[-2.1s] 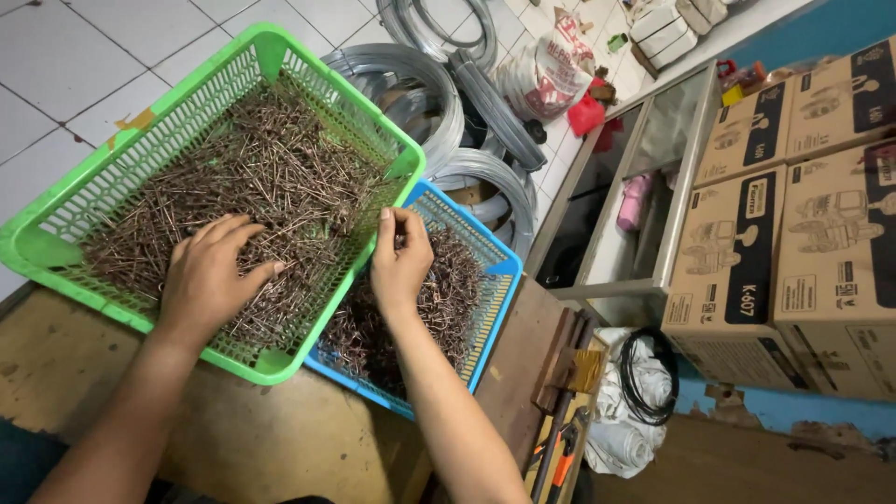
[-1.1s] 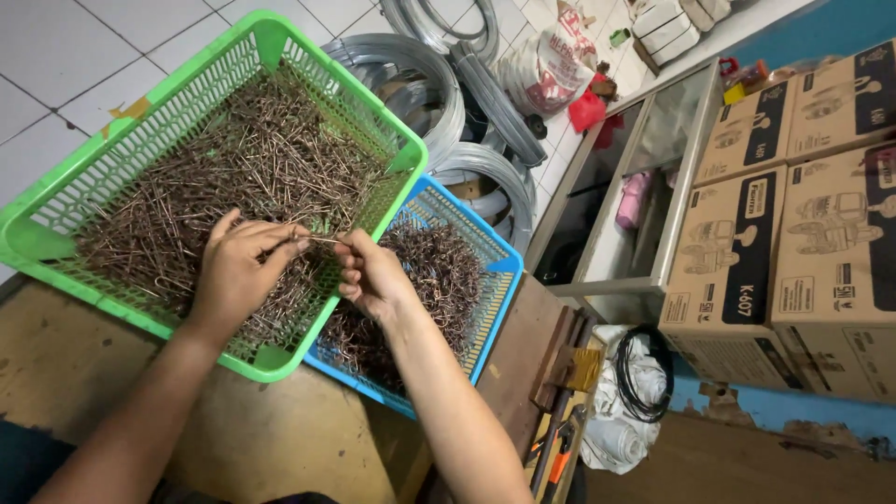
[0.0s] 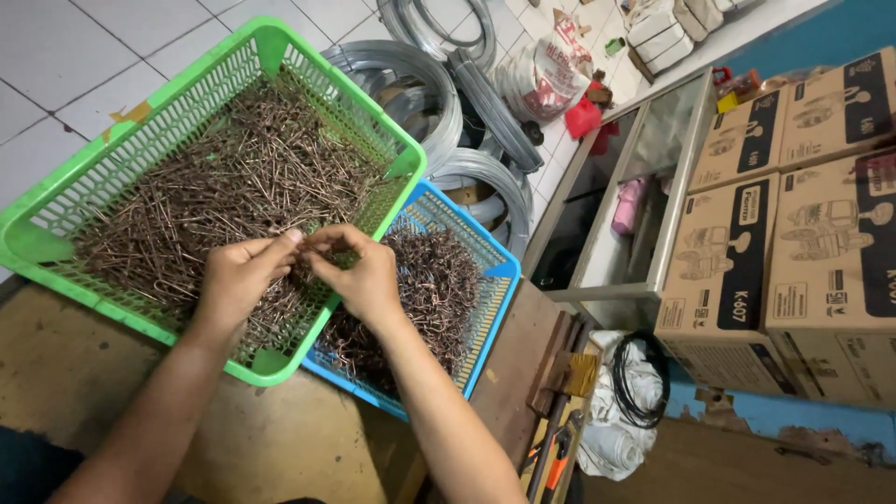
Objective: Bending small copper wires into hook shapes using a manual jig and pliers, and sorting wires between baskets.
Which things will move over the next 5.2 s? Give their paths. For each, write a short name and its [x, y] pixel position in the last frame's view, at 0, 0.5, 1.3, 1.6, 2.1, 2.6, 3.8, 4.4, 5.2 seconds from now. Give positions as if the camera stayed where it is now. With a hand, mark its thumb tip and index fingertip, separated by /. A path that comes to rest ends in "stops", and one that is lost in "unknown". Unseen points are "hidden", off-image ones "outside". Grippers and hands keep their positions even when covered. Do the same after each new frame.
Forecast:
small copper wire piece: [301, 244] [295, 235] [400, 259] [459, 303] [573, 372] [576, 374] [580, 377] stops
metal lever handle of bending jig: [550, 433] [550, 433] [550, 433] [550, 433] [550, 433] [562, 462] [588, 468] [579, 470] [587, 475]
left hand: [298, 232]/[296, 243] [279, 215]/[276, 222] [377, 267]/[385, 260] [448, 305]/[458, 299] [554, 367]/[555, 364] [563, 370]/[561, 365] [575, 377]/[576, 375] stops
right hand: [307, 258]/[308, 239] [316, 278]/[308, 236] [422, 254]/[421, 250] [473, 302]/[471, 301] [580, 413]/[588, 408] [545, 463]/[556, 474] [571, 467]/[584, 478] [584, 472]/[535, 484] [593, 451]/[575, 497]

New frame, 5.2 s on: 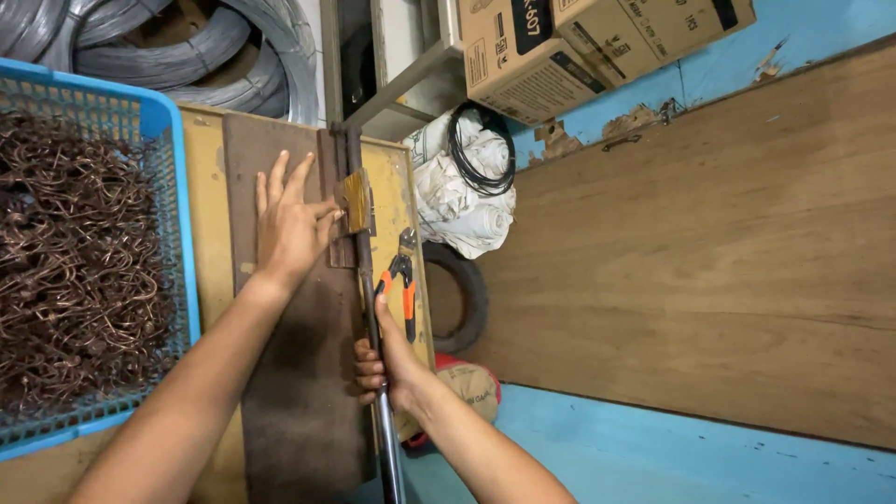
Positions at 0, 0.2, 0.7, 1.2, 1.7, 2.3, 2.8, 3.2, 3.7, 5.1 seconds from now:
small copper wire piece: [346, 211] [348, 212] hidden hidden hidden hidden hidden hidden hidden [347, 241]
metal lever handle of bending jig: [374, 329] [375, 328] [372, 328] [370, 328] [366, 333] [365, 331] [365, 328] [366, 329] [364, 331] [397, 323]
left hand: [341, 212]/[339, 209] [340, 216]/[339, 212] [345, 217]/[341, 217] [343, 219]/[338, 213] [342, 213]/[339, 216] [339, 213]/[338, 215] [337, 214]/[336, 215] [338, 216]/[338, 214] [338, 219]/[333, 213] [335, 245]/[334, 240]
right hand: [381, 293]/[378, 354] [382, 291]/[375, 353] [378, 297]/[361, 353] [369, 299]/[349, 354] [367, 302]/[343, 355] [365, 301]/[339, 357] [362, 301]/[340, 352] [365, 304]/[345, 353] [348, 330]/[371, 330] [381, 319]/[400, 321]

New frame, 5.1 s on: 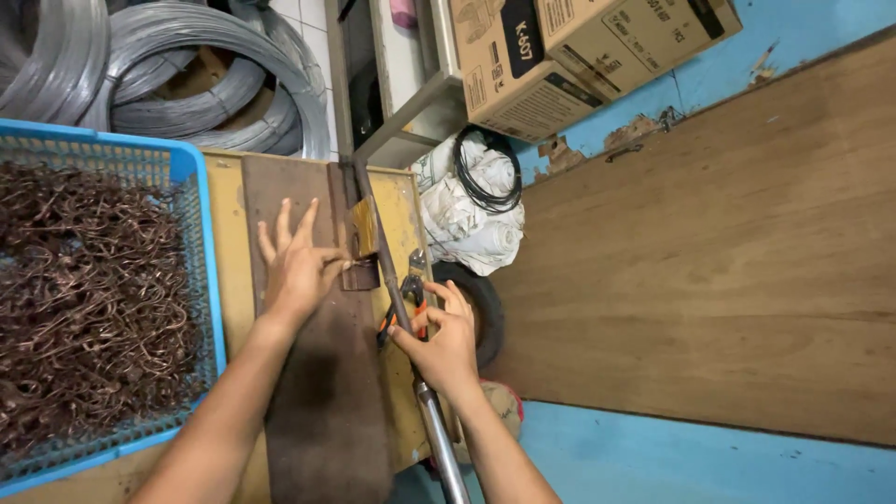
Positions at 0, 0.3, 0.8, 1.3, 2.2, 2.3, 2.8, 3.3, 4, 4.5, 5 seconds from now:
small copper wire piece: [358, 262] [357, 290] [345, 294] [241, 341] hidden hidden hidden hidden hidden hidden hidden
small copper wire piece: hidden hidden hidden hidden hidden hidden hidden outside outside outside [278, 300]
metal lever handle of bending jig: [407, 336] [398, 339] [380, 342] [364, 337] stops
left hand: [348, 267]/[347, 262] [337, 296]/[335, 291] [331, 303]/[330, 297] [222, 356]/[222, 347] outside outside outside outside outside outside [245, 322]/[257, 312]
right hand: [393, 333]/[411, 335] [384, 343]/[401, 342] [367, 348]/[385, 344] [257, 331]/[251, 304] outside outside outside outside outside outside [304, 282]/[301, 281]

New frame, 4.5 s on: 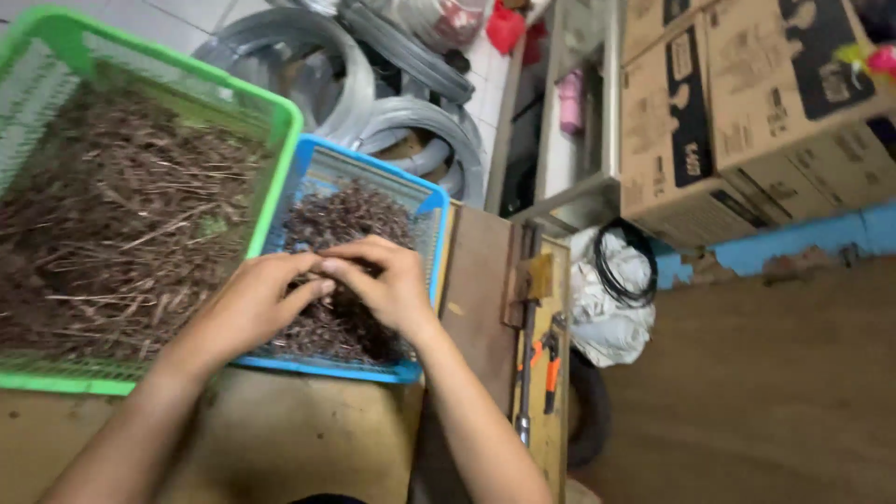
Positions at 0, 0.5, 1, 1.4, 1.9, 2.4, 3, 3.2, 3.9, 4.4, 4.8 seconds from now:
small copper wire piece: [322, 270] [488, 308] [522, 294] [519, 285] [523, 286] [532, 284] [532, 284] [533, 284] [538, 281] hidden hidden
metal lever handle of bending jig: [525, 371] [525, 371] [533, 375] [526, 377] [547, 370] [552, 370] [544, 371] [542, 373] [548, 376] [535, 374] [531, 375]
left hand: [326, 288]/[335, 274] [470, 314]/[478, 310] [501, 291]/[501, 291] [502, 283]/[500, 282] [509, 286]/[509, 282] [524, 287]/[523, 285] [527, 285]/[526, 282] [527, 287]/[526, 283] [534, 277]/[531, 278] stops
right hand: [323, 265]/[325, 249] [505, 301]/[499, 301] [553, 323]/[561, 318] [523, 362]/[537, 366] [546, 355]/[561, 358] [550, 355]/[565, 355] [543, 354]/[556, 357] [544, 353]/[548, 358] [567, 351]/[551, 396] [553, 355]/[536, 395] [547, 357]/[534, 397]

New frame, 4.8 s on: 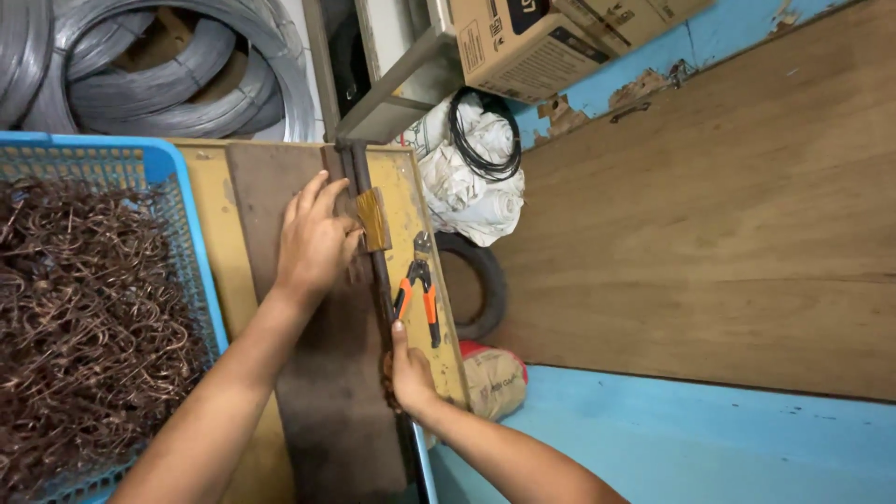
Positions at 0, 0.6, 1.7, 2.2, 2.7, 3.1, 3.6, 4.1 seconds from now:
small copper wire piece: hidden hidden hidden hidden hidden [361, 258] [365, 292] [360, 301]
metal lever handle of bending jig: [392, 340] [391, 339] [392, 342] [392, 343] [401, 342] [418, 332] [413, 337] [396, 340]
left hand: [359, 233]/[353, 233] [362, 235]/[352, 245] [361, 235]/[355, 238] [351, 245]/[350, 239] [350, 244]/[349, 240] [351, 255]/[353, 256] [350, 296]/[347, 292] [340, 308]/[339, 302]
right hand: [400, 323]/[397, 376] [399, 319]/[396, 377] [398, 329]/[385, 347] [381, 342]/[399, 343] [391, 344]/[411, 348] [405, 337]/[426, 342] [402, 340]/[419, 343] [382, 347]/[399, 340]

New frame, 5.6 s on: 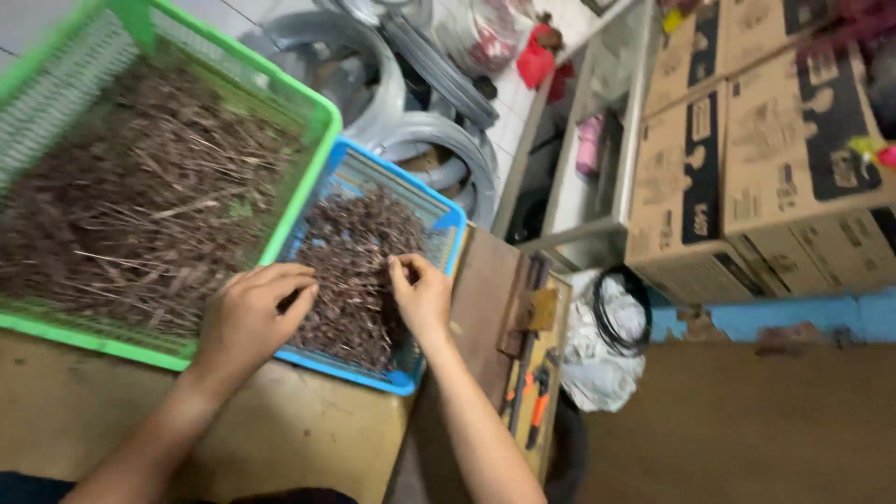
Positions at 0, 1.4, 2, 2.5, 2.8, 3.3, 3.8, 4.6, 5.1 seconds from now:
small copper wire piece: hidden [221, 195] [408, 254] [518, 294] [536, 307] [547, 322] [526, 307] [524, 308] [531, 312]
metal lever handle of bending jig: [521, 388] [521, 388] [521, 388] [521, 388] [521, 388] [521, 388] [525, 396] [565, 394] [565, 395]
left hand: [313, 289]/[317, 287] [188, 178]/[177, 158] [395, 262]/[405, 254] [499, 294]/[510, 292] [522, 302]/[531, 299] [536, 322]/[542, 316] [507, 305]/[508, 300] [509, 305]/[507, 297] [522, 311]/[521, 310]
right hand: [393, 263]/[392, 265] [243, 187]/[242, 186] [417, 244]/[415, 241] [538, 293]/[525, 297] [553, 309]/[539, 317] [564, 321]/[545, 328] [519, 391]/[533, 402] [562, 420]/[575, 434] [561, 419]/[576, 434]

